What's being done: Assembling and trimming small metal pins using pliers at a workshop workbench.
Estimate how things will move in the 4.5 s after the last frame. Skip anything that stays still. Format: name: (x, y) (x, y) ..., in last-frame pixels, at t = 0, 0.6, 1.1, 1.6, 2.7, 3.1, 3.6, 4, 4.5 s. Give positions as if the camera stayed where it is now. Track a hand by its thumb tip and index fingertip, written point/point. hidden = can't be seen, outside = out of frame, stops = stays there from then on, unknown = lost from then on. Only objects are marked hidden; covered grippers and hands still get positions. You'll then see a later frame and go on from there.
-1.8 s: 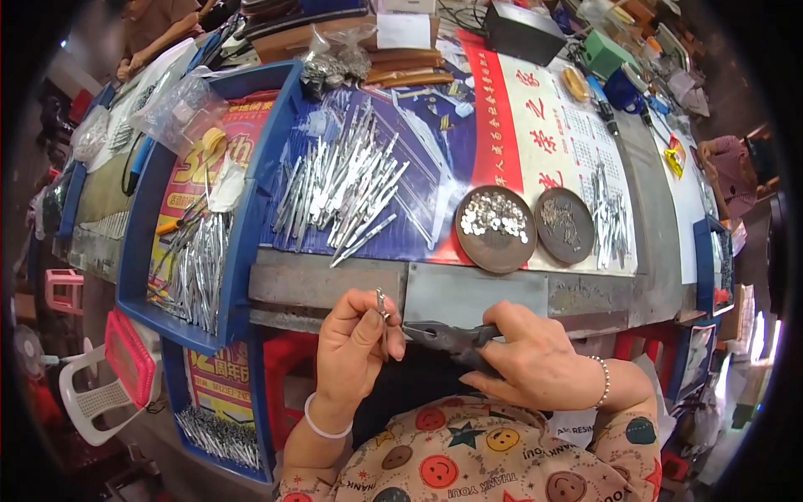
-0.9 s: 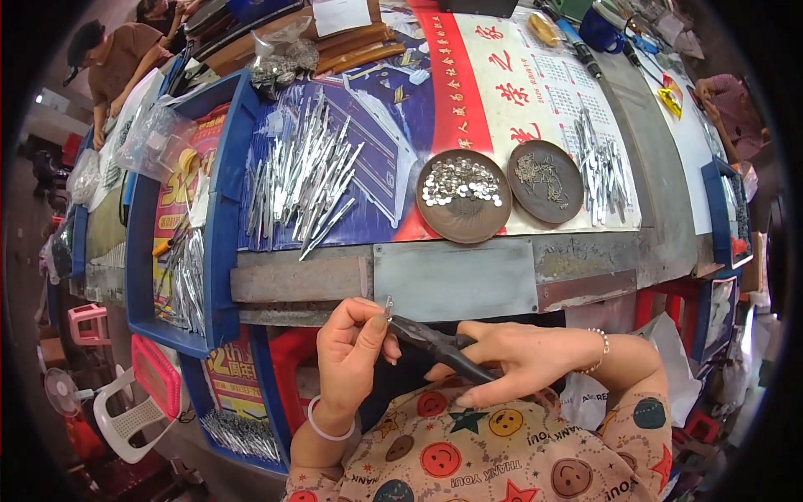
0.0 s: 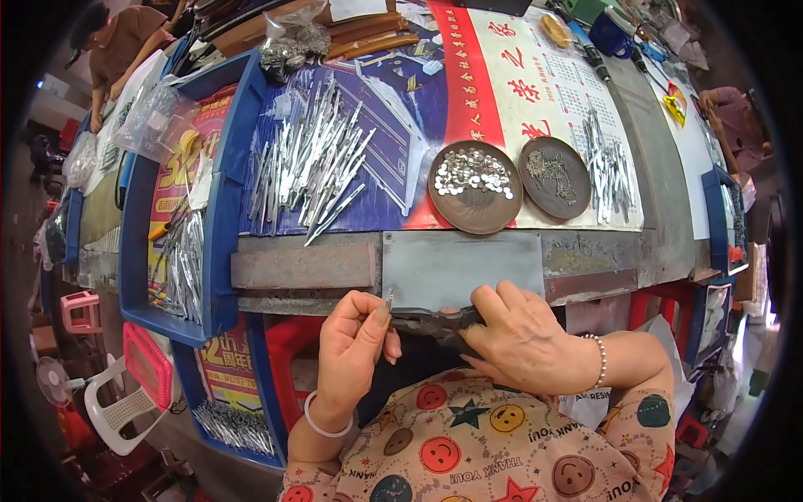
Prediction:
dark metal pliers: (442, 321) (433, 344) (420, 354) (435, 357) (423, 372) (424, 371) (437, 363) (447, 354) (456, 355)
slim silver metal pin: (335, 215) (335, 215) (335, 215) (335, 215) (335, 215) (335, 215) (335, 215) (335, 215) (356, 195)
left hand: (380, 310)/(386, 314) (363, 324)/(366, 326) (210, 425)/(210, 426) (202, 441)/(198, 435) (221, 430)/(216, 427) (212, 430)/(203, 424) unknown
right hand: (478, 353)/(487, 341) (472, 402)/(446, 381) (448, 386)/(443, 373) (458, 392)/(452, 375) (446, 401)/(454, 381) (449, 400)/(456, 379) (455, 398)/(468, 380) (471, 391)/(478, 375) (475, 390)/(474, 375)

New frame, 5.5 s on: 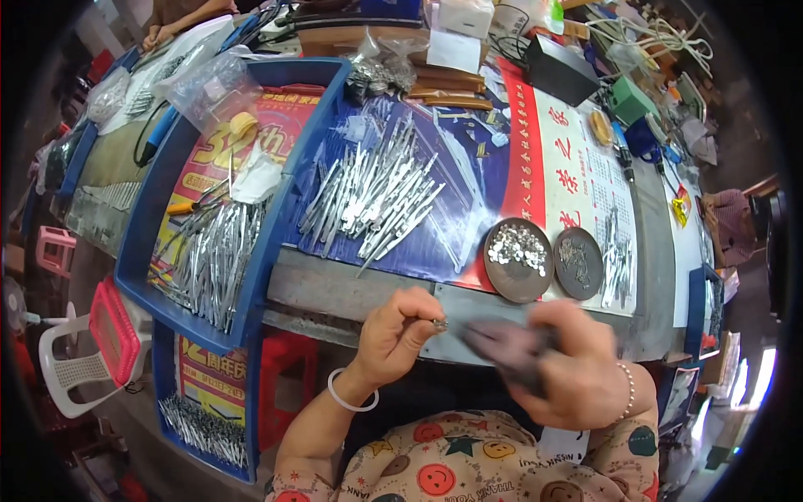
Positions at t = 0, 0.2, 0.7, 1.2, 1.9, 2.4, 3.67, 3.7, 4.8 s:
dark metal pliers: (512, 348) (499, 344) (479, 368) (479, 371) (466, 371) (471, 375) (433, 404) (429, 408) (493, 377)
slim silver metal pin: (438, 325) (422, 321) (440, 356) (448, 355) (429, 354) (438, 356) hidden hidden hidden
left hand: (437, 323)/(434, 312) (418, 324)/(419, 318) (433, 350)/(440, 351) (443, 349)/(446, 354) (427, 349)/(428, 353) (433, 354)/(433, 357) (155, 405)/(153, 399) (161, 400)/(159, 394) (421, 286)/(417, 274)
right hand: (500, 374)/(517, 354) (501, 391)/(518, 368) (499, 415)/(507, 385) (503, 402)/(510, 383) (489, 410)/(500, 390) (493, 410)/(503, 398) (460, 437)/(459, 424) (456, 438)/(453, 424) (496, 409)/(507, 397)

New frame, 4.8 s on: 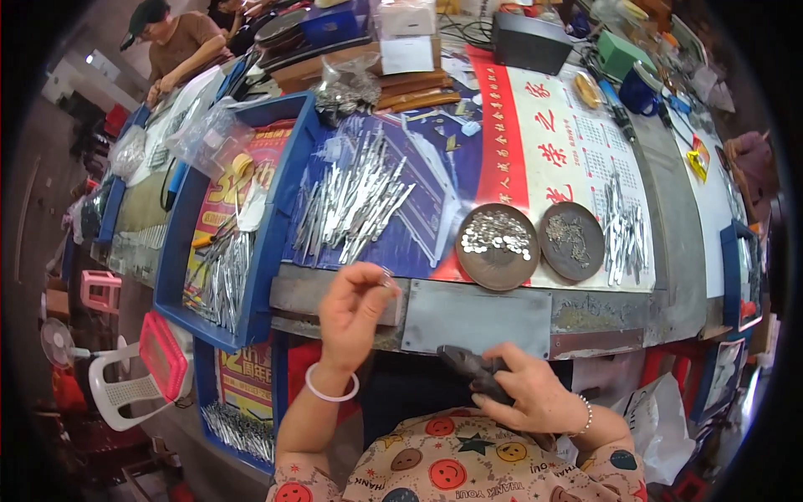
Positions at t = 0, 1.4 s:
dark metal pliers: (477, 371) (459, 365)
slim silver metal pin: (384, 276) (407, 354)
left hand: (384, 287)/(378, 276) (398, 351)/(406, 348)

